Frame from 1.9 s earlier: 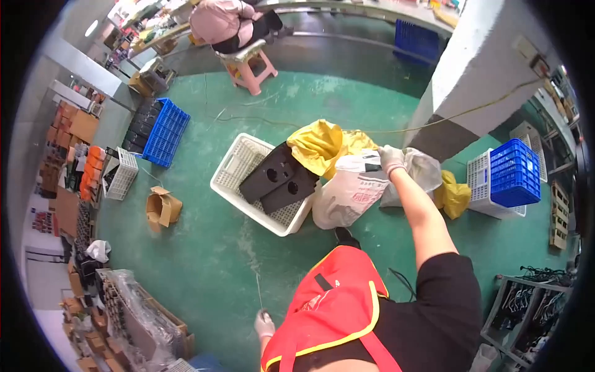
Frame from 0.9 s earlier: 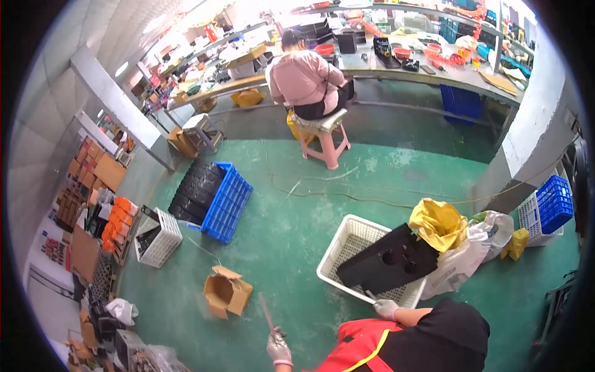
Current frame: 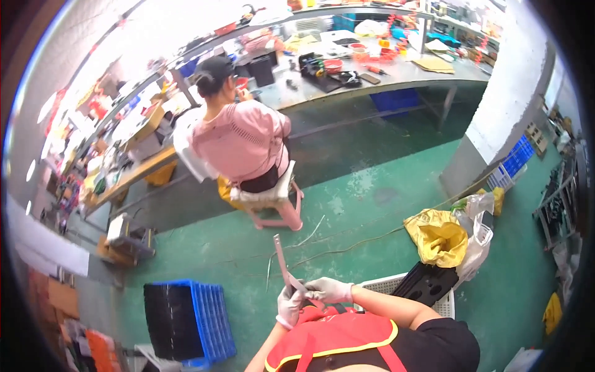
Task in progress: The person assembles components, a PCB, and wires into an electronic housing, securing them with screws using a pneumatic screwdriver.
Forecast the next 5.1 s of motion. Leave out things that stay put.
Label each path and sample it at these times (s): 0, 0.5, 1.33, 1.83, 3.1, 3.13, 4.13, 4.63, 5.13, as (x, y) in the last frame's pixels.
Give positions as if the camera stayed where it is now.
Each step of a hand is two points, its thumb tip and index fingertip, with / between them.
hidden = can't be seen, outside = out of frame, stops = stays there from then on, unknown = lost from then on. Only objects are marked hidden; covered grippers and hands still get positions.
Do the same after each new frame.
flat metal strip: (282, 262) (333, 163) (333, 87) (320, 80) (327, 82) (327, 81) (334, 87) (334, 76) (329, 67)
flat metal strip: (299, 286) (317, 182) (329, 96) (330, 86) (332, 88) (332, 87) (337, 95) (338, 86) (339, 77)
black vented panel with white wires: (349, 79) (349, 79) (349, 79) (349, 79) (359, 86) (357, 83) (352, 77) stops
smartphone: (370, 78) (370, 78) (370, 78) (364, 84) (389, 76) stops
left hand: (300, 288)/(301, 282) (329, 172)/(328, 168) (329, 94)/(329, 94) (330, 84)/(334, 87) (332, 84)/(334, 87) (333, 83)/(334, 87) (336, 90)/(337, 96) (329, 77)/(327, 77) (327, 69)/(326, 67)
right hand: (304, 297)/(303, 295) (341, 186)/(339, 194) (363, 98)/(367, 96) (369, 94)/(371, 88) (366, 83)/(360, 82) (362, 80)/(356, 79) (360, 80)/(361, 82) (332, 83)/(330, 85) (347, 69)/(346, 72)

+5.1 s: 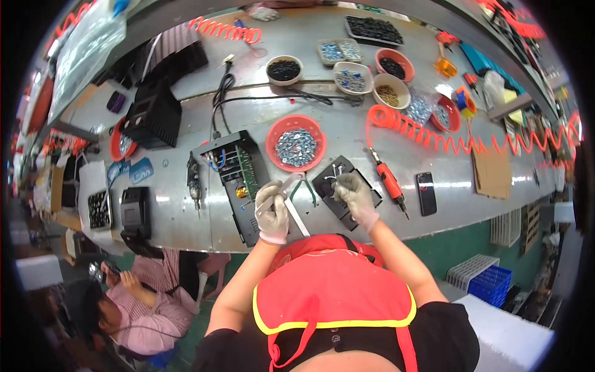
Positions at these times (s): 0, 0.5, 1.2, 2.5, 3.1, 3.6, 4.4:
flat metal strip: (284, 187) (335, 204) (323, 231) (351, 220) hidden hidden hidden
orange pneumatic screwdriver: (390, 182) (390, 182) (385, 178) (390, 209) (382, 217) (381, 223) (381, 225)
left hand: (275, 197)/(274, 189) (335, 219)/(334, 210) (341, 230)/(336, 224) (353, 221)/(347, 215) (355, 232)/(350, 224) stops
right hand: (337, 183)/(336, 178) (336, 209)/(338, 204) (380, 194)/(391, 174) (373, 212)/(379, 197) (365, 219)/(370, 205) (365, 223)/(369, 212) (365, 225)/(367, 216)

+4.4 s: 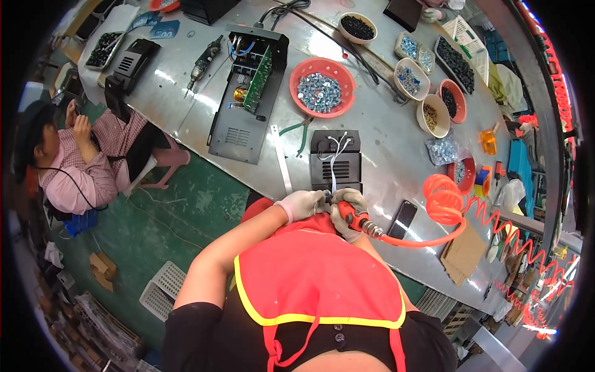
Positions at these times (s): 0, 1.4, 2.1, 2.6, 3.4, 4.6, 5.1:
flat metal strip: (281, 160) (222, 167) (349, 169) (369, 178) (374, 192) (379, 192) (382, 198)
orange pneumatic screwdriver: (351, 216) hidden (385, 183) (385, 183) (385, 183) (398, 194) (383, 226)
left hand: (317, 207)/(321, 201) (229, 165)/(234, 163) (347, 177)/(350, 177) (361, 187)/(363, 185) (364, 195)/(363, 196) (361, 193)/(361, 197) (365, 197)/(367, 198)
right hand: (334, 206)/(345, 197) (323, 98)/(322, 94) (349, 211)/(352, 207) (341, 197)/(344, 192) (337, 192)/(340, 197) (384, 201)/(390, 192) (369, 210)/(387, 207)

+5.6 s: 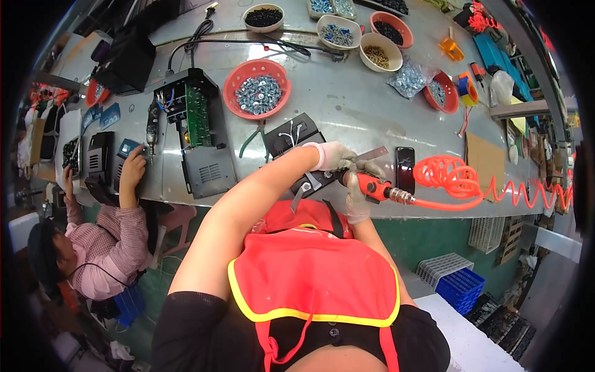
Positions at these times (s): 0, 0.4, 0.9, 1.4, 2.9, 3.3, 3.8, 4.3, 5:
flat metal strip: (298, 198) (298, 198) (298, 198) (298, 198) hidden (261, 183) (179, 214) (184, 172) (183, 168)
flat metal strip: (369, 155) (371, 159) (380, 157) (369, 167) (361, 138) (360, 221) (234, 190) (245, 172) (241, 175)
black vented panel with white wires: (300, 152) (300, 152) (300, 152) (300, 152) (304, 154) (262, 206) (230, 255) (232, 228) (221, 228)
orange pneumatic screwdriver: (370, 186) (363, 189) (365, 181) (355, 186) (369, 148) stops
left hand: (348, 166)/(355, 164) (348, 167)/(356, 164) (352, 173)/(365, 171) (342, 173)/(355, 169) (295, 169)/(278, 165) (240, 230)/(242, 215) (199, 217)/(205, 217) (202, 191)/(200, 192) (201, 189)/(195, 190)
right hand: (352, 174)/(368, 164) (340, 177)/(351, 164) (342, 171)/(351, 160) (336, 178)/(343, 167) (322, 210)/(315, 180) (317, 233)/(311, 228) (228, 216)/(232, 210) (241, 195)/(247, 187) (214, 212)/(215, 209)

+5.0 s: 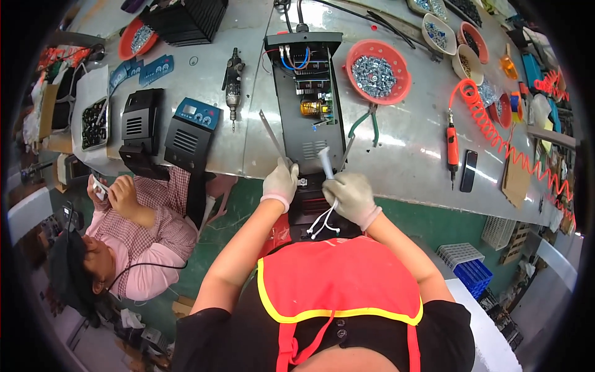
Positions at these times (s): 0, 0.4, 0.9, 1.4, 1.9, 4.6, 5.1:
flat metal strip: (273, 139) (275, 126) (268, 124) (257, 125) (255, 125) hidden hidden
flat metal strip: (346, 155) (345, 147) (344, 148) (324, 134) (325, 130) hidden hidden
black vented panel with white wires: (322, 210) (323, 203) (326, 193) (318, 188) (322, 182) hidden (334, 170)
left hand: (296, 165)/(284, 165) (294, 153)/(283, 153) (285, 144)/(278, 141) (277, 146)/(271, 137) (279, 143)/(266, 130) (220, 162)/(207, 151) (351, 72)/(371, 77)
right hand: (328, 195)/(329, 192) (348, 186)/(352, 181) (347, 157)/(344, 145) (322, 144)/(327, 140) (324, 137)/(328, 139) outside (380, 110)/(379, 88)

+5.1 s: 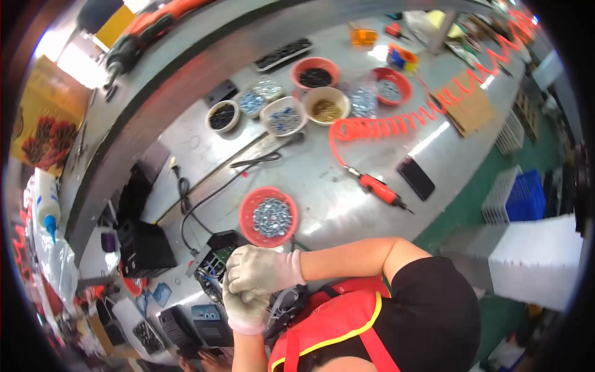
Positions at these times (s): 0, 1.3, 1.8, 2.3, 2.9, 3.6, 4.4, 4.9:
orange pneumatic screwdriver: (379, 189) (286, 293) (300, 295) (323, 243) (313, 245) (305, 243) (303, 250) (303, 251)
left hand: (227, 274)/(239, 264) (242, 308)/(252, 302) (238, 304)/(258, 299) (269, 303)/(266, 296) (280, 278)/(280, 278) (276, 280)/(278, 279) (260, 279)/(259, 283) (260, 277)/(261, 282)
right hand: (246, 293)/(234, 285) (284, 291)/(279, 268) (301, 296)/(296, 273) (319, 237)/(321, 228) (309, 241)/(309, 235) (301, 239)/(299, 232) (302, 241)/(302, 237) (301, 243)/(301, 238)

